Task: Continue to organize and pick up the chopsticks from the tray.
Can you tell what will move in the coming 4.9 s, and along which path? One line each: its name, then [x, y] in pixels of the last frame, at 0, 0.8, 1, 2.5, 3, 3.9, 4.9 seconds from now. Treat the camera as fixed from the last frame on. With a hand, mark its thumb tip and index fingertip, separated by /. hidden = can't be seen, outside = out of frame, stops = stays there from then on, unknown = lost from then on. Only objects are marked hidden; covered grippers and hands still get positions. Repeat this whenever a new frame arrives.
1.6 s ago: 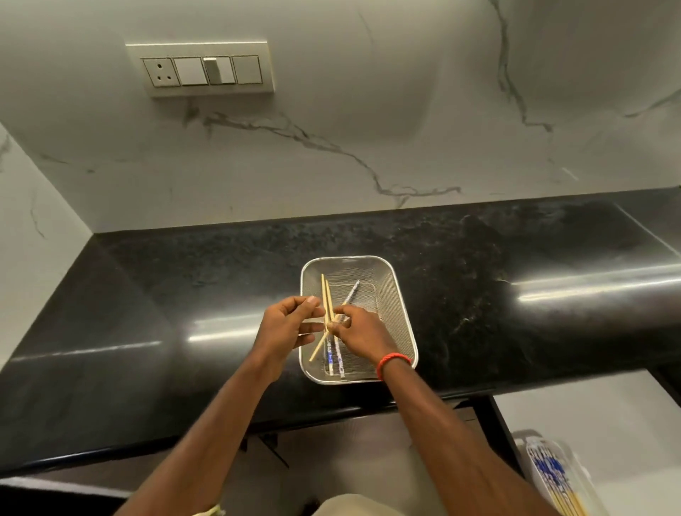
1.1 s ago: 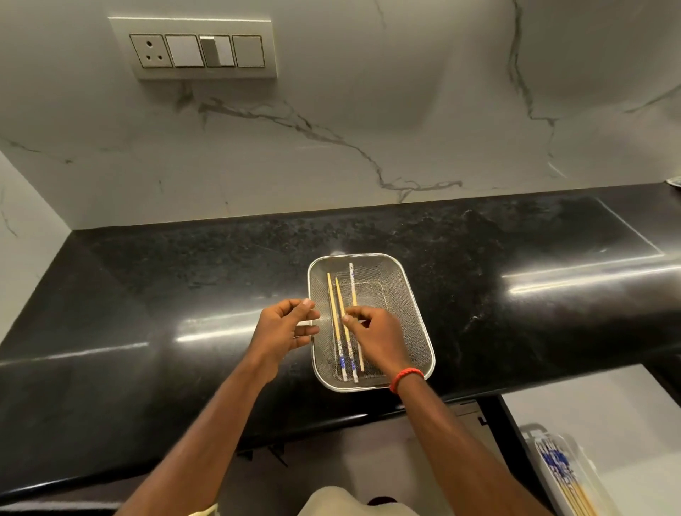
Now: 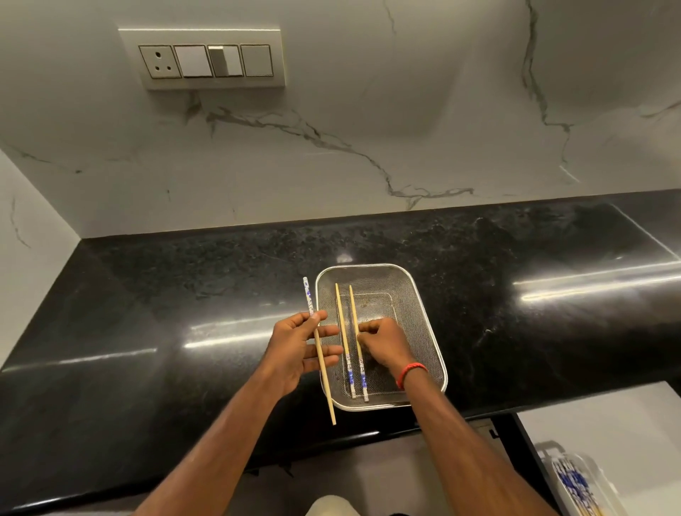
wooden chopstick with blue-white top: [319, 351] [322, 348] [320, 351] [317, 346] [355, 342] [418, 373] [534, 462]
wooden chopstick with blue-white top: [359, 343] [350, 344] [352, 343] [324, 353] [360, 351] [424, 376] [546, 468]
wooden chopstick with blue-white top: [345, 340] [345, 340] [345, 340] [364, 307] [366, 349] [429, 374] [545, 465]
left hand: [319, 317]/[328, 317] [322, 315]/[331, 316] [320, 317]/[330, 318] [325, 320]/[336, 322] [367, 320]/[378, 320] [434, 349]/[447, 356] [551, 434]/[561, 439]
right hand: [360, 336]/[357, 331] [347, 337]/[350, 329] [348, 338]/[352, 319] [362, 320]/[356, 309] [363, 341]/[368, 330] [425, 360]/[448, 348] [547, 451]/[559, 427]

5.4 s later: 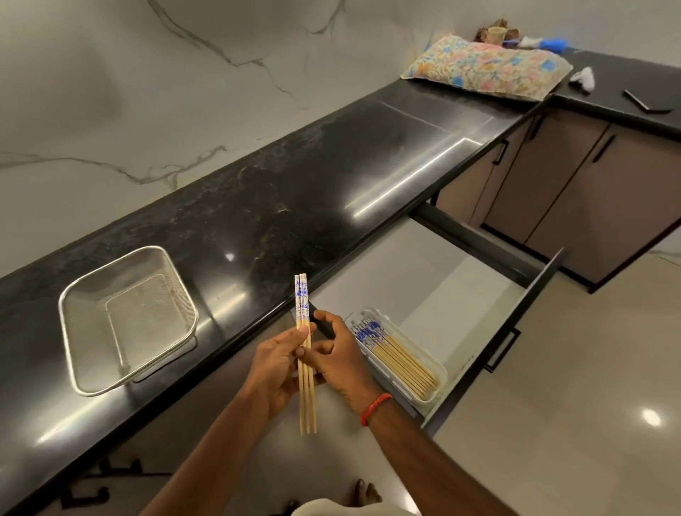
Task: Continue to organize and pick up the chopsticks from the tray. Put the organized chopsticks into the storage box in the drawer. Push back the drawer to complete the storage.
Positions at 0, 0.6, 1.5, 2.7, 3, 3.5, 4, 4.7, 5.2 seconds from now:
wooden chopstick with blue-white top: [300, 354] [341, 362] hidden hidden hidden hidden hidden hidden hidden
wooden chopstick with blue-white top: [304, 354] [344, 361] hidden hidden hidden hidden hidden hidden hidden
wooden chopstick with blue-white top: [310, 353] [348, 360] hidden hidden hidden hidden hidden hidden hidden
kitchen drawer with white interior: [431, 309] [431, 309] [431, 309] [431, 309] [431, 309] [431, 309] [431, 309] [402, 289] [377, 261]
left hand: [306, 329]/[318, 327] [345, 330]/[350, 336] [352, 335]/[354, 337] [342, 365]/[348, 369] [344, 366]/[350, 371] [355, 360]/[358, 365] [366, 378]/[370, 386] [382, 391]/[378, 386] [338, 340]/[336, 339]
right hand: [294, 349]/[312, 315] [337, 360]/[348, 331] [384, 343]/[388, 345] [394, 347]/[390, 344] [398, 352]/[392, 352] [394, 344]/[397, 341] [464, 379]/[486, 356] [418, 341]/[440, 323] [364, 298]/[363, 299]

